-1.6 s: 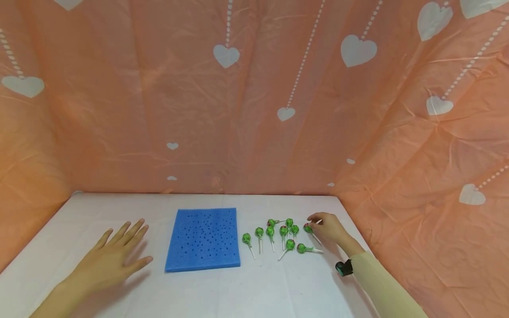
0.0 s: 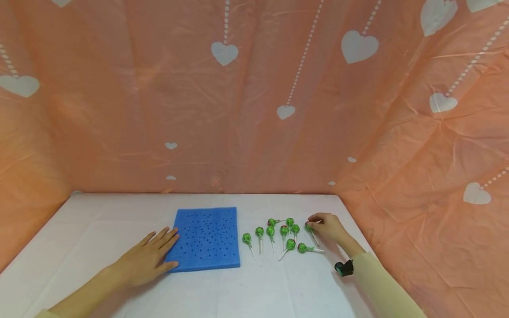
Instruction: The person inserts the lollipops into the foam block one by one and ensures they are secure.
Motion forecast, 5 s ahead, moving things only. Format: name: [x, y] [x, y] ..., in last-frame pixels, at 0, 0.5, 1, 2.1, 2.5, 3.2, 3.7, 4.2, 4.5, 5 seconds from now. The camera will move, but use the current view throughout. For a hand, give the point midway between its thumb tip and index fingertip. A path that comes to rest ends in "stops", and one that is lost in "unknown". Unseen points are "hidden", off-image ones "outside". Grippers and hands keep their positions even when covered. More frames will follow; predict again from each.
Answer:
green wrapped lollipop: [309, 228] [304, 217] [284, 205] [235, 205] [218, 209] [200, 215] [197, 217] [195, 217] [194, 217] [193, 222]
right hand: [305, 223] [301, 210] [282, 200] [233, 202] [215, 207] [196, 214] [194, 216] [191, 218] [189, 218] [187, 222]

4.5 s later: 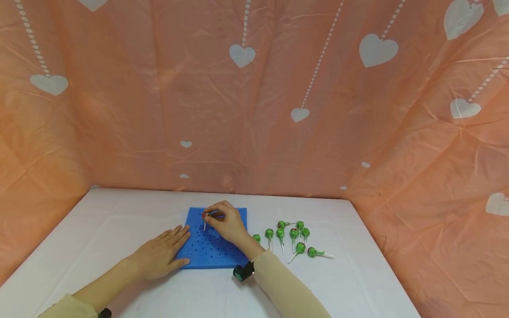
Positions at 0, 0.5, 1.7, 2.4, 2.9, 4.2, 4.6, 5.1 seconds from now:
right hand: [201, 216] [198, 220] [207, 219] [237, 217] [252, 230] [251, 238] [251, 237] [250, 231]

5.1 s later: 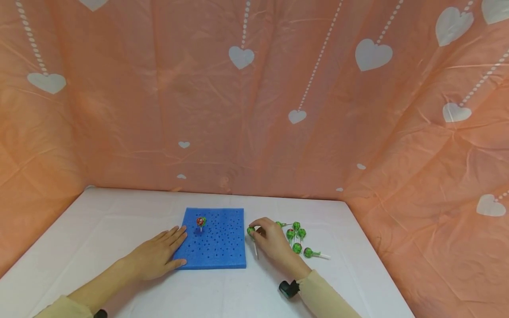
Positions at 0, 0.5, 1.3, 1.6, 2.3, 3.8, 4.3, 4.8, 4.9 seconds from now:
green wrapped lollipop: [251, 232] [247, 227] [235, 218] [229, 217] [220, 216] [211, 224] stops
right hand: [247, 231] [242, 226] [230, 217] [224, 217] [215, 216] [206, 223] [206, 222] [208, 222] [211, 221]

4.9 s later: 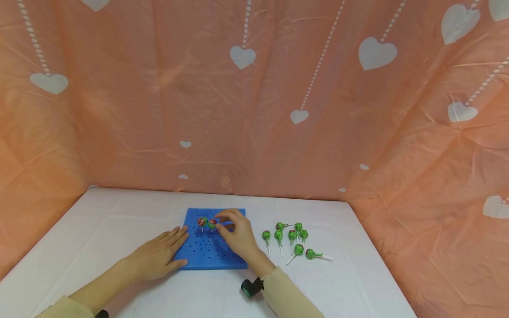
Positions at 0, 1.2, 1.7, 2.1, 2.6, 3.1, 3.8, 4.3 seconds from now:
green wrapped lollipop: [266, 236] [266, 236] [266, 236] [266, 236] [265, 236] [264, 231] [252, 222] [240, 221]
right hand: [212, 221] [258, 221] [262, 232] [261, 235] [261, 235] [259, 231] [246, 221] [234, 221]

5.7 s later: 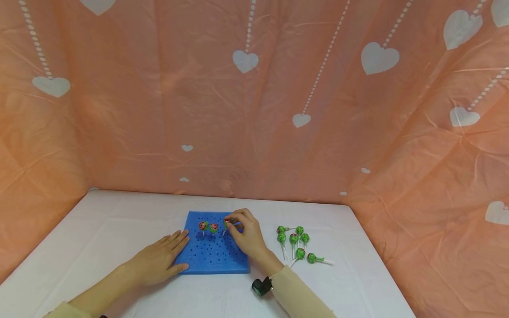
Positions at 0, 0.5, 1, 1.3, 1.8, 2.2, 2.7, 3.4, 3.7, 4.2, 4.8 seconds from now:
right hand: [222, 222] [219, 225] [218, 227] [218, 227] [219, 226] [224, 224] [239, 222] [269, 226] [276, 230] [277, 236] [276, 238]

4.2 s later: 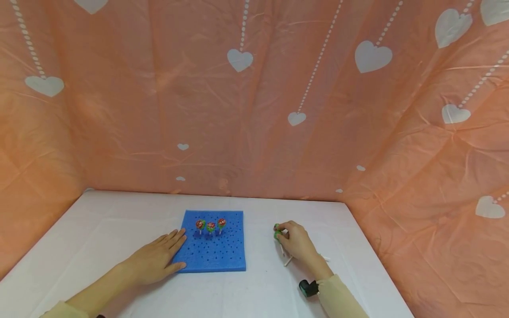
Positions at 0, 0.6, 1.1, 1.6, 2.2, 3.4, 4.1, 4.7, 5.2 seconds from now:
green wrapped lollipop: [278, 235] [277, 236] [277, 235] [274, 227] [265, 220] [240, 218] [236, 219] [234, 222] [232, 224]
right hand: [274, 233] [273, 236] [272, 233] [270, 226] [261, 220] [235, 218] [231, 220] [229, 222] [226, 224]

